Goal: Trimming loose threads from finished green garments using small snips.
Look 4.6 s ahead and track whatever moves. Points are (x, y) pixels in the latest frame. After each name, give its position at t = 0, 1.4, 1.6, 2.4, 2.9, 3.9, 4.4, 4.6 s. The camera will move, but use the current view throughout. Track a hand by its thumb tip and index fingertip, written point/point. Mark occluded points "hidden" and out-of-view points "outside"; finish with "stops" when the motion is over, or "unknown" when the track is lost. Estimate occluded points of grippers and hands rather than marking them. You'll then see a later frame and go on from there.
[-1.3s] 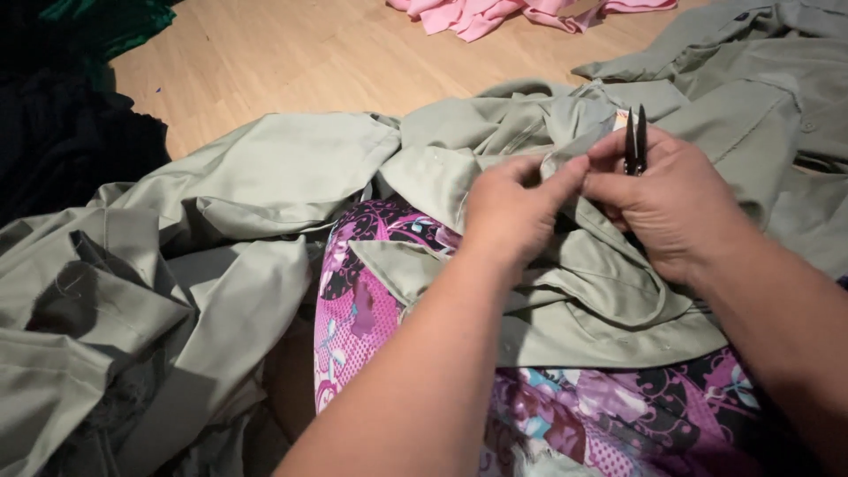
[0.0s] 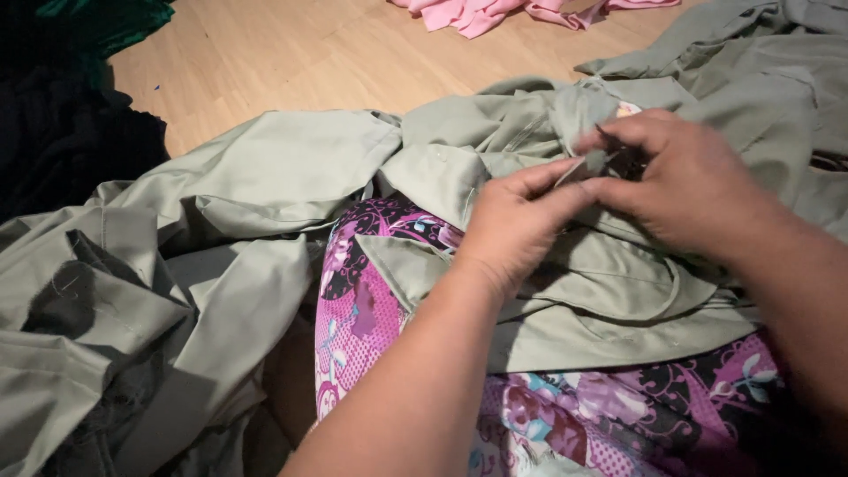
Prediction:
black thread snips: (620, 151) hidden hidden (805, 108) (781, 114) (616, 148) (609, 161) (606, 166)
sage green collared shirt: (596, 252) (641, 209) (674, 226) (642, 227) (643, 230) (614, 238) (613, 237) (608, 234)
left hand: (594, 191)/(590, 167) (685, 236)/(642, 230) (697, 110)/(668, 143) (604, 116)/(608, 135) (646, 125)/(614, 157) (562, 133)/(568, 140) (544, 143)/(552, 145) (540, 141)/(545, 144)

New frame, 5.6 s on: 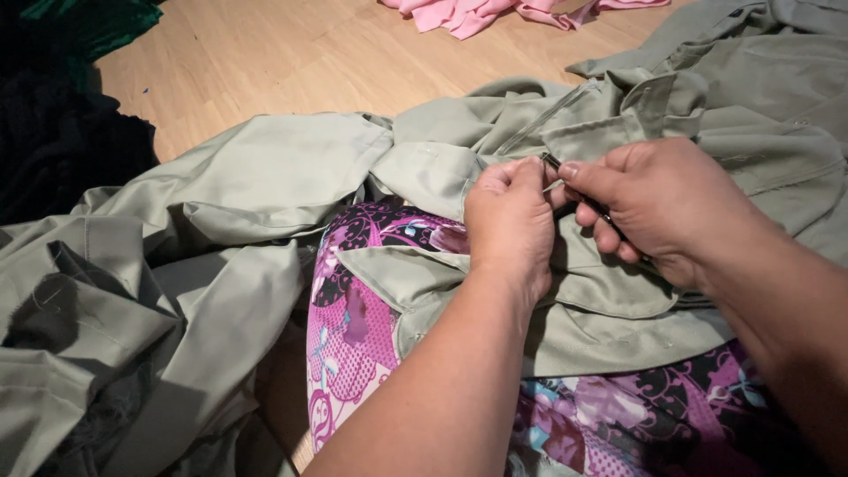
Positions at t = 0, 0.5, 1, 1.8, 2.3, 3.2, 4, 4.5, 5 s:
black thread snips: (583, 193) (704, 119) (629, 140) (622, 163) (589, 165) (592, 152) (593, 147) (617, 148) (591, 170)
sage green collared shirt: (590, 258) (630, 232) (618, 241) (605, 232) (598, 232) (599, 232) (606, 258) (609, 240) (604, 237)
left hand: (535, 158)/(540, 165) (601, 148)/(558, 177) (586, 190)/(546, 148) (547, 204)/(516, 145) (540, 199)/(505, 146) (546, 202)/(515, 141) (575, 207)/(570, 153) (562, 190)/(534, 145) (560, 187)/(534, 144)
right hand: (556, 164)/(563, 201) (705, 73)/(674, 118) (600, 159)/(586, 151) (612, 184)/(602, 152) (586, 178)/(601, 177) (607, 159)/(608, 179) (576, 167)/(605, 183) (617, 165)/(617, 157) (594, 182)/(596, 164)

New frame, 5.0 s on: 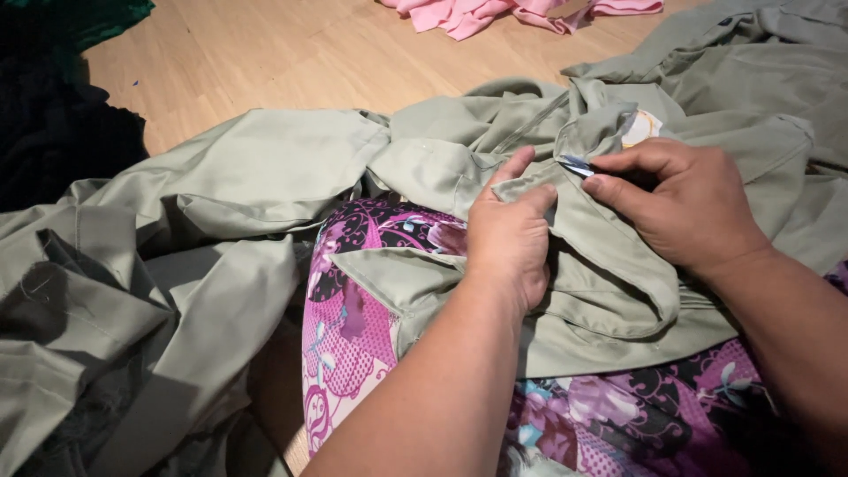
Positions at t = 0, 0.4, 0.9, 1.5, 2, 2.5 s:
black thread snips: (587, 170) (589, 172) (813, 61) (741, 116) (650, 148) (653, 141)
left hand: (557, 186)/(532, 144) (557, 191)/(537, 145) (541, 190)/(524, 146) (539, 198)/(530, 152) (598, 184)/(596, 179) (564, 162)/(547, 160)
right hand: (590, 182)/(592, 164) (587, 185)/(591, 167) (782, 135)/(762, 95) (686, 125)/(689, 131) (623, 165)/(616, 143) (609, 158)/(614, 165)

